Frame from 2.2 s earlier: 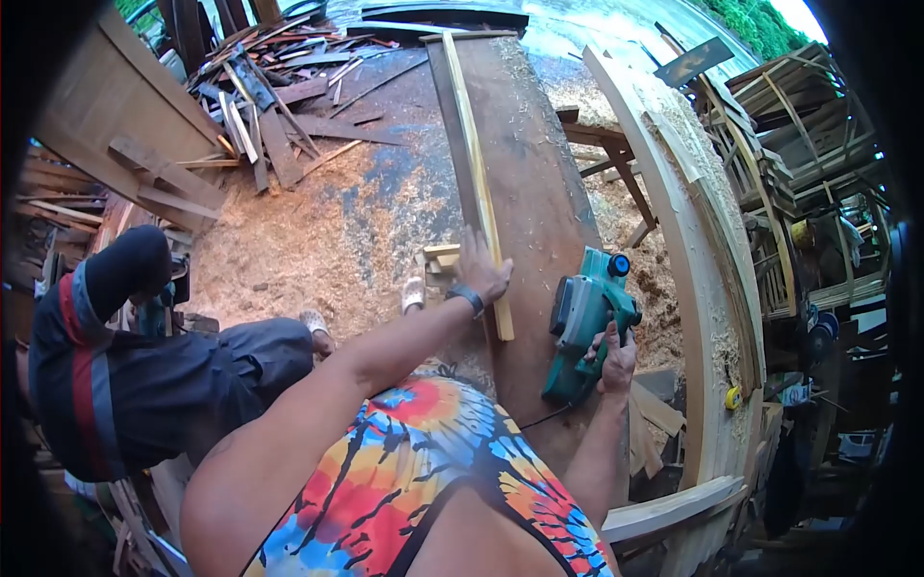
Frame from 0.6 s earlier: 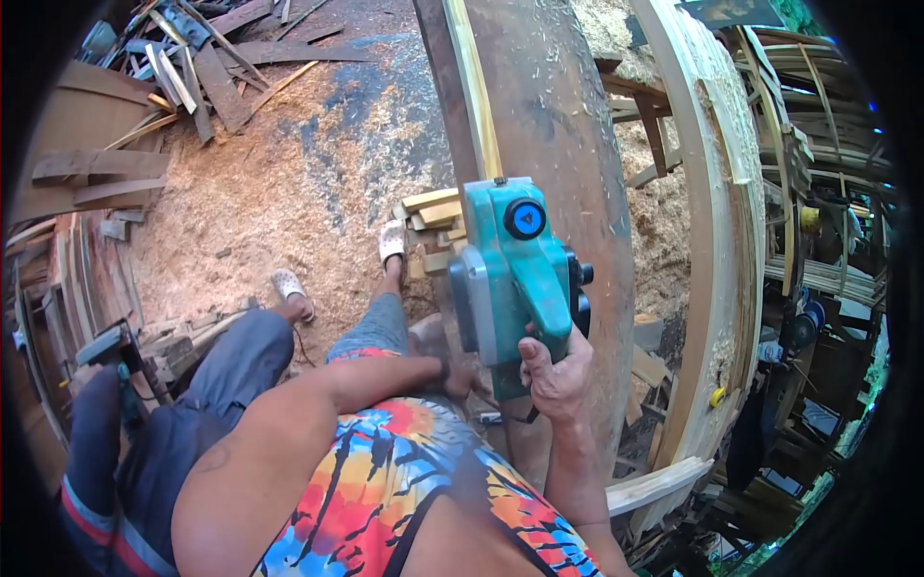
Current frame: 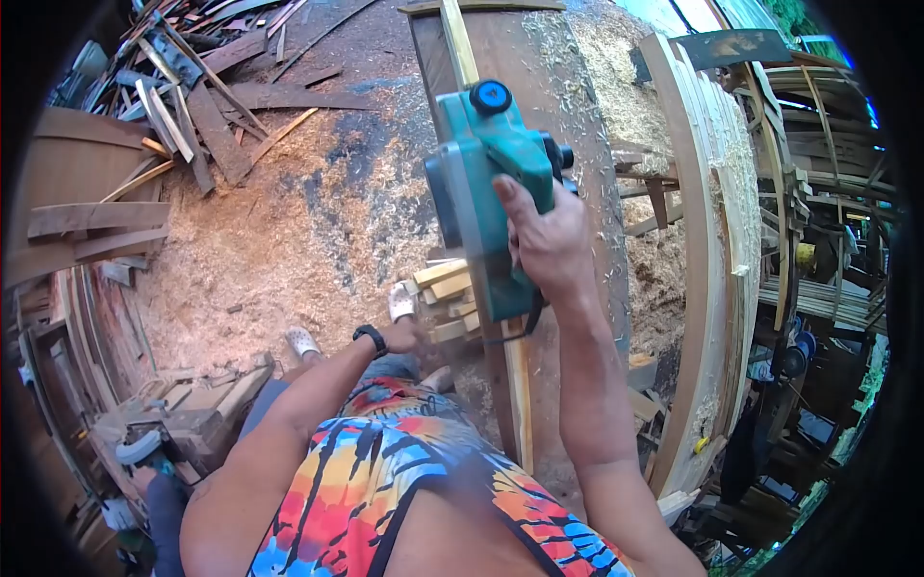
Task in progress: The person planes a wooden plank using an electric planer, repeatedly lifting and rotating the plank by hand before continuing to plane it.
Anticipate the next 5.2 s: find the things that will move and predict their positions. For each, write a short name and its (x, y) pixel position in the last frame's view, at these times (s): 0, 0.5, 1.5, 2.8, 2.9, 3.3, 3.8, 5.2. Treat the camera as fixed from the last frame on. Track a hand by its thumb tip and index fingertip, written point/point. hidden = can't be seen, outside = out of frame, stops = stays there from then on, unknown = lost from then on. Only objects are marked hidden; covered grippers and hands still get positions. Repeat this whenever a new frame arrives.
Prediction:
teal electric planer: (498, 188) (462, 40) (571, 523) (560, 527) (560, 527) (561, 529) (562, 528) (529, 516)
long pale wooden plank: (508, 353) (508, 353) (516, 390) (616, 413) (619, 417) (621, 436) (585, 453) (473, 181)
left hand: (424, 355)/(427, 351) (421, 277)/(437, 286) (529, 396)/(494, 359) (586, 512)/(635, 483) (589, 518)/(641, 488) (592, 537)/(635, 516) (567, 564)/(609, 538) (449, 320)/(441, 305)
right hand: (501, 179)/(501, 192) outside/(458, 1) (582, 536)/(584, 523) (578, 535)/(569, 522) (578, 535)/(569, 522) (578, 536)/(569, 524) (578, 537)/(569, 524) (542, 548)/(531, 523)

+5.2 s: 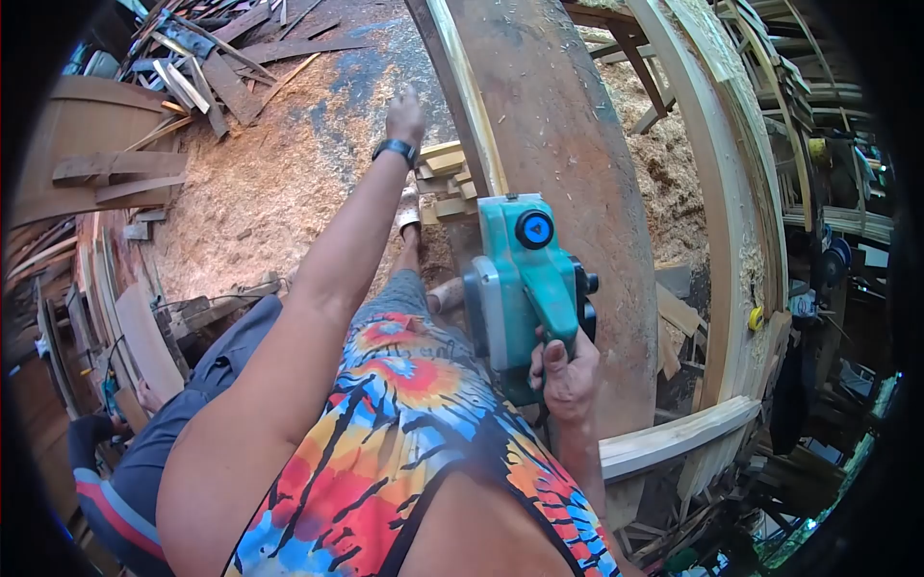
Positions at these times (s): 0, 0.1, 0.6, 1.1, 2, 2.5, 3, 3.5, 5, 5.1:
teal electric planer: (527, 291) (516, 265) (460, 69) outside (550, 217) (551, 334) (511, 258) (443, 47) outside (497, 53)
left hand: (409, 85)/(409, 96) (417, 139)/(404, 139) (469, 303)/(482, 304) (411, 129)/(422, 134) (422, 278)/(405, 277) (425, 308)/(412, 308) (412, 291)/(402, 294) (374, 209)/(370, 220) (386, 204)/(376, 212) (404, 165)/(397, 181)
right hand: (556, 343)/(539, 332) (539, 317)/(526, 310) (467, 80)/(480, 111) outside (610, 251)/(571, 248) (587, 395)/(563, 371) (539, 310)/(528, 305) (460, 49)/(469, 88) (471, 9)/(480, 10) (513, 68)/(529, 77)

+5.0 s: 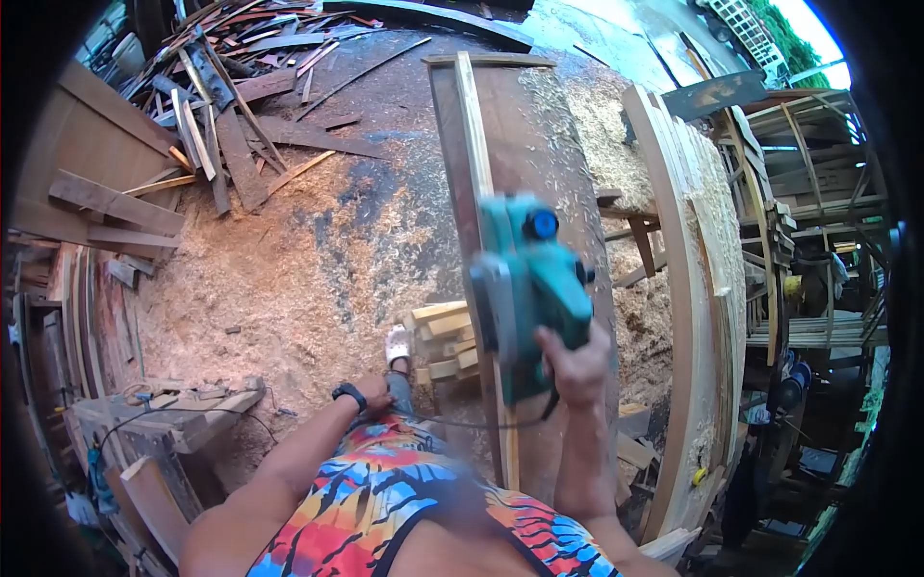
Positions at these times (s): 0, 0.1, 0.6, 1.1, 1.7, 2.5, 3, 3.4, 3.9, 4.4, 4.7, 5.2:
teal electric planer: (527, 288) (546, 371) (575, 510) (587, 487) (584, 469) stops
long pale wooden plank: (478, 180) (478, 180) (478, 180) (476, 342) (540, 269) (559, 257) (564, 303) (555, 333) (564, 409) (577, 450) (594, 478) (586, 505)
left hand: (397, 394)/(385, 394) (424, 378)/(413, 384) (522, 455)/(498, 446) (501, 467)/(501, 453) (546, 541)/(585, 517) (563, 527)/(596, 493) (561, 532)/(592, 507) (559, 518)/(590, 497) (571, 531)/(597, 522) (572, 527)/(590, 520) (595, 527)/(599, 507) (565, 535)/(595, 496)
right hand: (540, 331)/(545, 320) (558, 403)/(565, 398) (588, 522)/(584, 512) (597, 483)/(597, 480) (601, 460)/(599, 458) stops

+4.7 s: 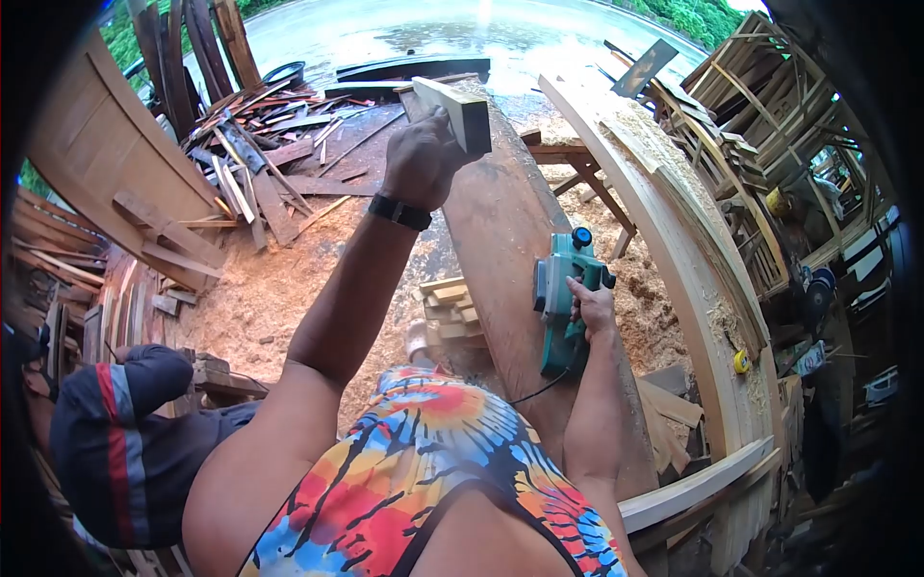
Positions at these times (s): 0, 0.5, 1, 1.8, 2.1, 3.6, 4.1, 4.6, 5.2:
teal electric planer: (570, 297) (569, 295) (569, 291) (573, 287) (573, 284) hidden hidden hidden (484, 285)
long pale wooden plank: (450, 108) (456, 123) (451, 195) (458, 186) (463, 138) hidden hidden hidden (451, 205)
left hand: (475, 140)/(467, 126) (446, 135)/(465, 127) (491, 287)/(464, 261) (473, 225)/(453, 217) (644, 126)/(649, 76) unknown

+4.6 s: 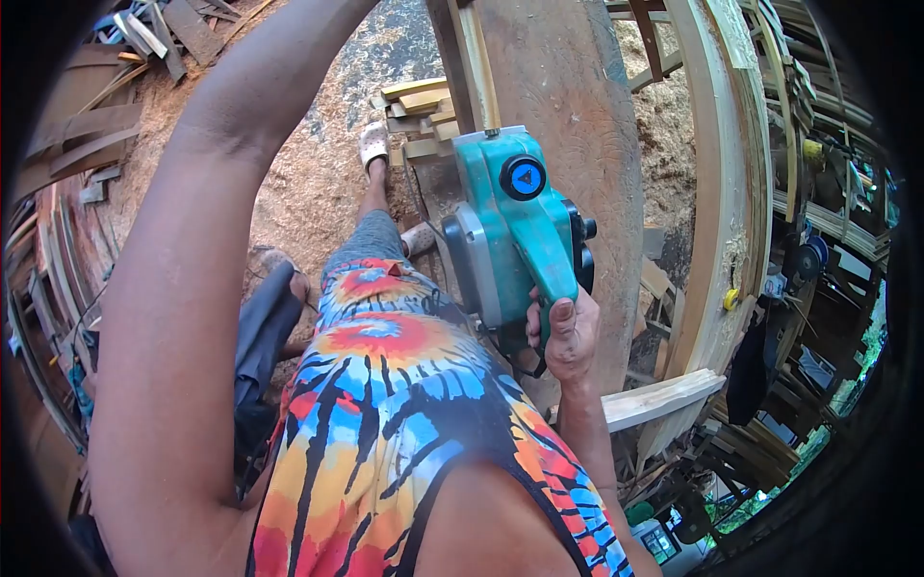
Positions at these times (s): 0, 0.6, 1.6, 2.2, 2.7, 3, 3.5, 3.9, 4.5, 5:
teal electric planer: hidden (513, 197) (475, 12) outside outside hidden hidden hidden (611, 159) (630, 270)
long pale wooden plank: hidden (465, 28) outside outside outside outside outside outside (446, 11) (462, 38)

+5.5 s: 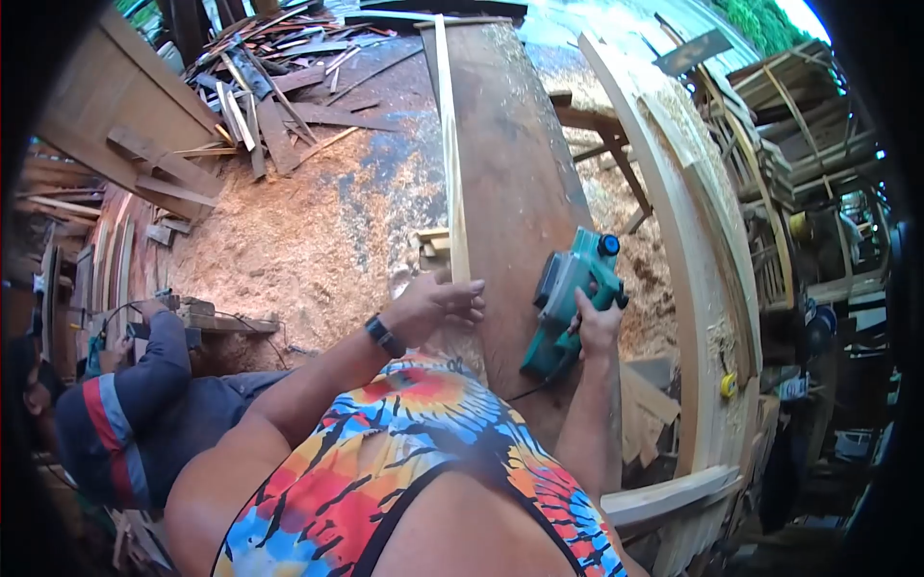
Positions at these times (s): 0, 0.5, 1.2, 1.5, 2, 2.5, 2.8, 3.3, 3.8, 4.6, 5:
long pale wooden plank: (452, 159) (461, 67) (478, 52) (481, 49) (475, 48) (470, 46) (472, 47) (479, 74) (477, 100) (494, 70) (497, 68)
left hand: (474, 280)/(475, 285) (515, 131)/(512, 125) (558, 100)/(530, 94) (560, 87)/(547, 91) (549, 90)/(531, 84) (540, 90)/(523, 86) (541, 93)/(529, 92) (466, 85)/(517, 105) (486, 133)/(497, 152) (496, 67)/(526, 105) (504, 67)/(530, 108)

